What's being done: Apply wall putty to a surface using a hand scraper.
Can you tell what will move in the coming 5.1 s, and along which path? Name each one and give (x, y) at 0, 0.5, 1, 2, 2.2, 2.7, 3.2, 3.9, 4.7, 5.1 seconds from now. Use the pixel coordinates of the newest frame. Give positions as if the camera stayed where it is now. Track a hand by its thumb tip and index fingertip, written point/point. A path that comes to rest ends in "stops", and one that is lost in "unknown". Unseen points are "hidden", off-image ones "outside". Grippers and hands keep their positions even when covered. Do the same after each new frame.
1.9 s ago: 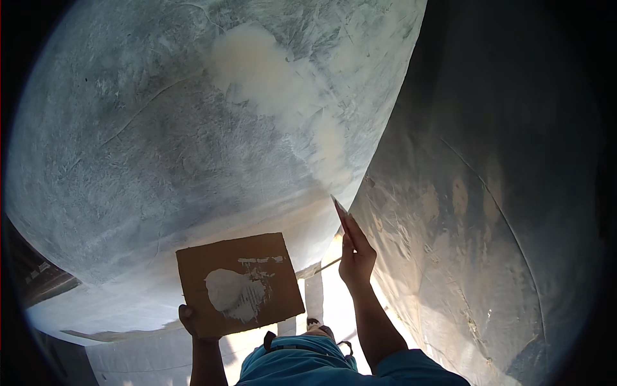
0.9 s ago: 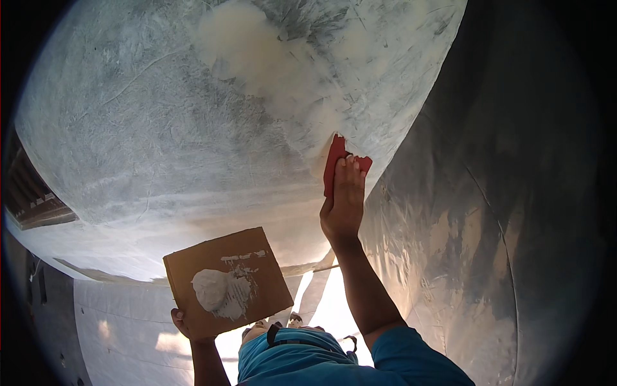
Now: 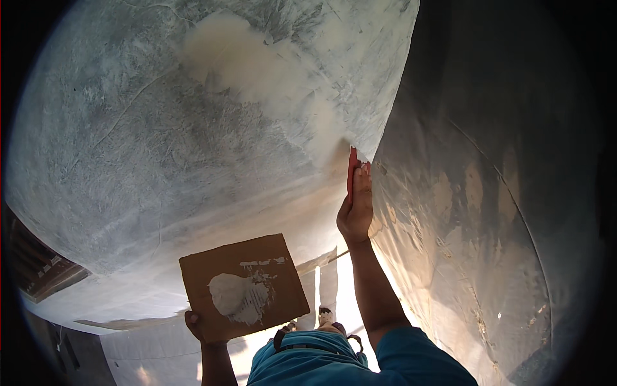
brown cardboard palette with white putty: (245, 288) (237, 291) (248, 287) (270, 279) (266, 281) (263, 287) (223, 284) (218, 285) (215, 282) (213, 282)
red plastic hand scraper: (355, 173) (351, 184) (329, 181) (356, 252) (365, 236) (355, 220) (340, 156) (328, 180) (335, 141) (283, 180)
right hand: (350, 193)/(356, 168) (348, 201)/(354, 178) (327, 203)/(330, 175) (369, 256)/(365, 244) (384, 237)/(374, 223) (376, 223)/(365, 211) (336, 175)/(350, 146) (317, 203)/(331, 178) (326, 167)/(342, 135) (280, 207)/(279, 179)

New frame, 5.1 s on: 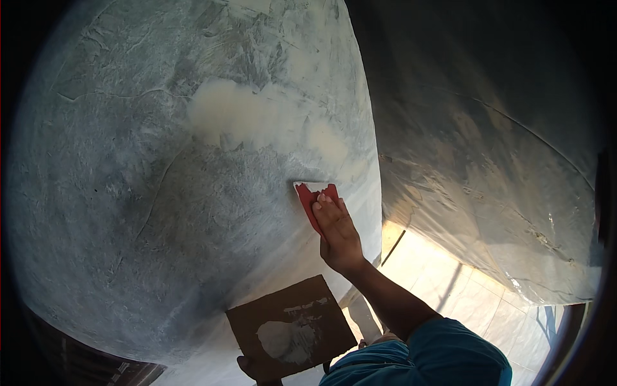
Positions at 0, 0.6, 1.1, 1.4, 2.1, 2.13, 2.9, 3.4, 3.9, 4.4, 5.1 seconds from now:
brown cardboard palette with white putty: (290, 327) (298, 325) (294, 326) (297, 326) (296, 323) (294, 324) (300, 320) (316, 304) (327, 301) (334, 293) (357, 278)
red plastic hand scraper: (316, 204) (351, 146) (351, 158) (328, 153) (323, 245) (325, 243) (365, 159) (364, 173) (378, 170) (390, 231) (404, 237)
left hand: (243, 357)/(247, 330) (248, 358)/(252, 331) (245, 361)/(247, 333) (248, 362)/(251, 332) (244, 354)/(252, 328) (242, 356)/(248, 330) (247, 352)/(252, 324) (273, 348)/(273, 315) (292, 350)/(286, 316) (299, 343)/(296, 309) (312, 324)/(318, 290)
right hand: (323, 228)/(313, 204) (360, 175)/(354, 138) (358, 182)/(356, 152) (338, 178)/(325, 148) (334, 260)/(323, 246) (342, 252)/(331, 235) (375, 184)/(372, 153) (374, 195)/(367, 170) (390, 187)/(379, 167) (403, 243)/(392, 231) (421, 234)/(413, 227)

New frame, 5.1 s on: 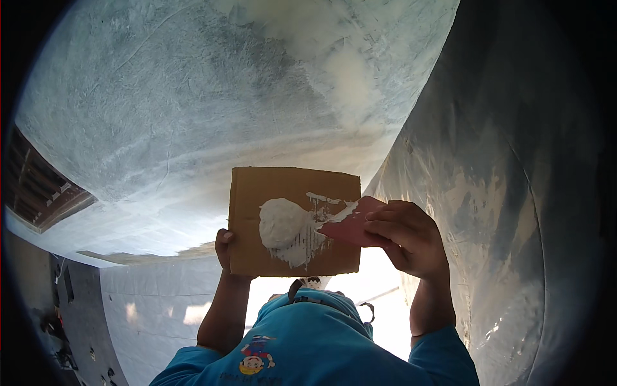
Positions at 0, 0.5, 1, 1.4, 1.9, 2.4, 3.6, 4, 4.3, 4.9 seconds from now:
brown cardboard palette with white putty: (294, 222) (275, 243) (263, 246) (260, 244) (262, 245) (257, 245) (255, 230) (231, 224) (213, 226) (204, 228)
red plastic hand scraper: (357, 223) (299, 260) (284, 272) (306, 258) (274, 261) (281, 261) (328, 202) (316, 170) (311, 51) (150, 19)
left hand: (226, 233)/(254, 207) (213, 250)/(245, 226) (206, 251)/(240, 229) (205, 251)/(237, 231) (210, 248)/(244, 228) (209, 245)/(242, 227) (200, 245)/(226, 225) (178, 241)/(202, 217) (163, 238)/(186, 216) (156, 232)/(176, 217)
right hand: (375, 235)/(372, 221) (316, 277)/(303, 266) (303, 284)/(287, 275) (328, 256)/(314, 239) (299, 259)/(284, 247) (311, 258)/(295, 249) (341, 213)/(341, 194) (334, 183)/(332, 162) (322, 96)/(322, 50) (156, 49)/(147, 1)

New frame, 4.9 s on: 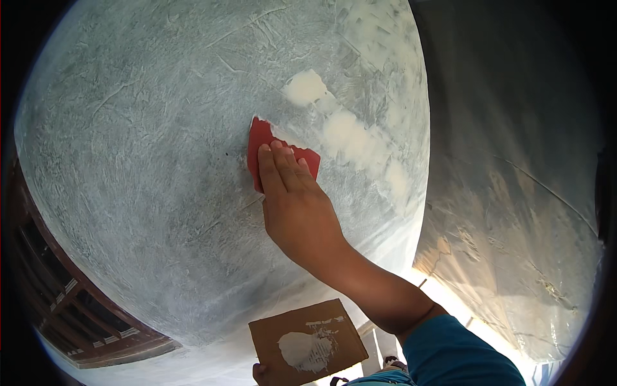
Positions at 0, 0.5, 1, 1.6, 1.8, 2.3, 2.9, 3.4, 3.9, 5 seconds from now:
brown cardboard palette with white putty: (308, 343) (310, 340) (310, 340) (312, 342) (310, 342) (313, 342) (308, 342) (313, 341) (311, 342) (360, 312)
red plastic hand scraper: (278, 157) (285, 135) (289, 171) (281, 223) (318, 88) (319, 100) (327, 151) (352, 133) (355, 137) (417, 276)
left hand: (257, 364)/(274, 344) (258, 365)/(275, 346) (256, 362)/(277, 343) (262, 365)/(278, 343) (256, 365)/(274, 344) (257, 362)/(273, 341) (257, 365)/(272, 342) (260, 363)/(275, 339) (259, 365)/(275, 341) (307, 343)/(325, 316)
right hand: (284, 185)/(276, 139) (288, 168)/(271, 129) (306, 190)/(280, 159) (291, 246)/(270, 218) (324, 135)/(309, 94) (318, 143)/(307, 106) (335, 183)/(320, 149) (369, 169)/(356, 130) (369, 174)/(360, 138) (434, 283)/(429, 269)

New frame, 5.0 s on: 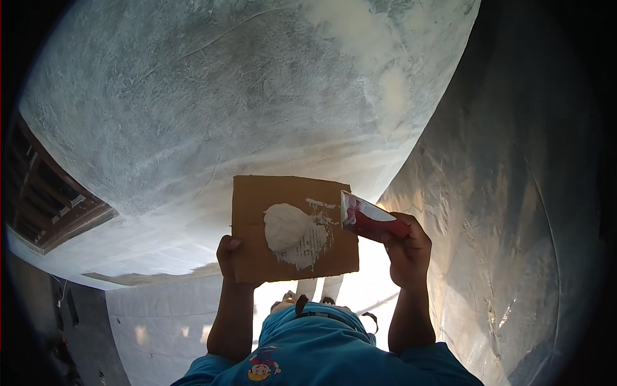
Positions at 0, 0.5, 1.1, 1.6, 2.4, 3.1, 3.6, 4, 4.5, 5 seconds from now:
brown cardboard palette with white putty: (295, 229) (340, 237) (346, 240) (333, 236) (274, 238) (238, 240) (224, 239) (228, 238) (226, 237) (231, 241)
red plastic hand scraper: (371, 218) (370, 253) (366, 256) (372, 246) (361, 206) outside outside (195, 26) (201, 58) (194, 69)
left hand: (229, 242)/(257, 218) (283, 247)/(313, 225) (297, 246)/(328, 224) (293, 242)/(324, 226) (219, 256)/(242, 237) (183, 248)/(204, 235) (167, 251)/(184, 238) (171, 249)/(189, 234) stops
right hand: (386, 236)/(387, 218) (393, 262)/(383, 248) (392, 253)/(382, 248) (396, 248)/(385, 238) (375, 221)/(371, 201) outside (219, 39)/outside (199, 55)/(184, 15) (204, 86)/(195, 45) (195, 99)/(185, 60)

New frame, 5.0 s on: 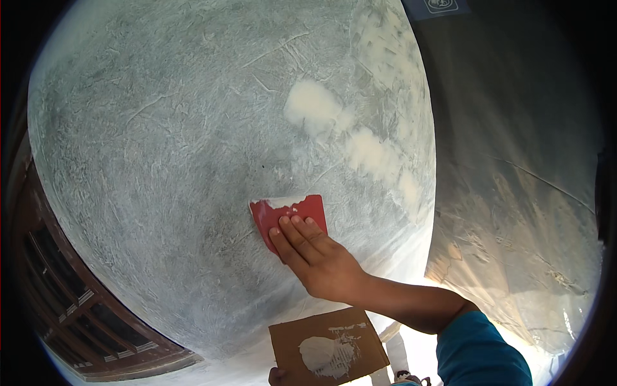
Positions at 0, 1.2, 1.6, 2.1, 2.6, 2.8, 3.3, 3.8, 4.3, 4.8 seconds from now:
red plastic hand scraper: (288, 221) (330, 108) (285, 240) (290, 244) (305, 236) (321, 269) (304, 109) (331, 96) (302, 190) (293, 230)
right hand: (294, 243)/(281, 215) (349, 149)/(335, 112) (300, 247)/(284, 216) (307, 257)/(288, 233) (318, 263)/(300, 241) (352, 290)/(330, 263) (318, 145)/(300, 111) (342, 142)/(332, 100) (319, 227)/(302, 190) (316, 245)/(293, 218)

